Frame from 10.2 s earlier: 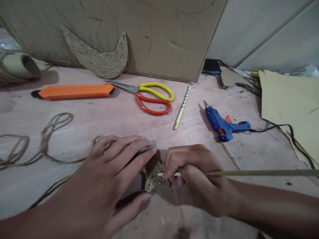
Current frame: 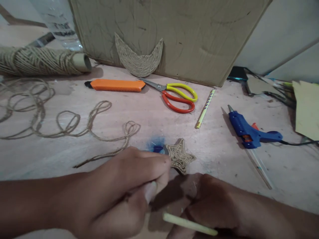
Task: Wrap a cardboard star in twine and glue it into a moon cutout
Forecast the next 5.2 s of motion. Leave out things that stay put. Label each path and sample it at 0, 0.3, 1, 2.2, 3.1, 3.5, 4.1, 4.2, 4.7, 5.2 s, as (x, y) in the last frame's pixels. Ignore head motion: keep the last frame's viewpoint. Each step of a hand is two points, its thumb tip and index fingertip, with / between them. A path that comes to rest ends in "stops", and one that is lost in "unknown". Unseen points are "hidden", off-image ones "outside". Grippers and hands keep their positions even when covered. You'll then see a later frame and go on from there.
thin wooden stick: (190, 223) (190, 223) (189, 208) (187, 197) (188, 186) (187, 185) (180, 190) (180, 191) (188, 190) (187, 192)

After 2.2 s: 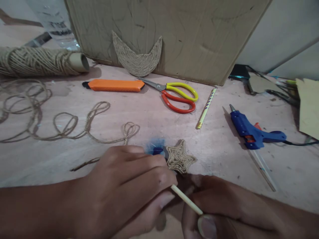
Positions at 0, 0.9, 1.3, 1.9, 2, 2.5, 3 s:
thin wooden stick: (188, 201) (189, 190) (188, 189) (181, 194) (181, 195) (189, 195) (188, 197)
left hand: (163, 187)/(170, 191) (157, 171)/(163, 185) (157, 167)/(166, 177) (156, 170)/(155, 191) (156, 171)/(154, 191) (155, 169)/(143, 193) (165, 176)/(174, 186)
right hand: (194, 228)/outside (188, 216)/(171, 231) (185, 215)/(177, 228) (167, 226)/(162, 228) (167, 226)/(161, 230) (187, 227)/(172, 234) (184, 234)/outside

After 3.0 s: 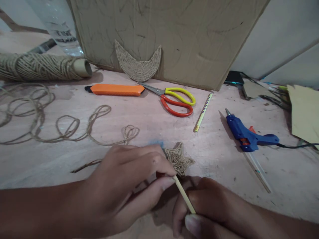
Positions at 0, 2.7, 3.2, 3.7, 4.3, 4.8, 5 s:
twine-covered cardboard star: (178, 160) (178, 160) (178, 160) (178, 160) (185, 178) (186, 165) (185, 172)
thin wooden stick: (186, 197) (194, 189) (195, 191) (216, 186) (216, 199) stops
right hand: (182, 231)/outside (184, 198)/(190, 205) (183, 197)/(190, 203) (202, 160)/(204, 120) (188, 170)/(186, 159) (187, 170)/(188, 157) (185, 174)/(198, 178)

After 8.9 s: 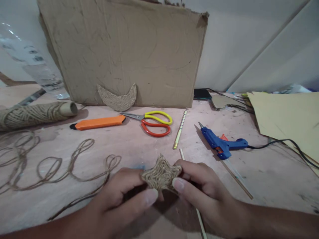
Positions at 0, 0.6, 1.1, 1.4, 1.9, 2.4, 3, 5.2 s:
twine-covered cardboard star: (161, 175) (166, 171) (155, 175) (158, 174) (163, 178) (162, 181) (163, 195) (186, 178)
left hand: (160, 190)/(157, 206) (149, 173)/(134, 199) (150, 181)/(144, 201) (151, 182)/(155, 192) (154, 183)/(141, 209) (158, 181)/(139, 209) (166, 197)/(145, 212) unknown
right hand: (165, 182)/(177, 199) (171, 177)/(184, 192) (172, 195)/(163, 194) (173, 177)/(168, 158) (171, 167)/(175, 175) (170, 172)/(173, 175) (161, 196)/(174, 200) (182, 169)/(193, 180)

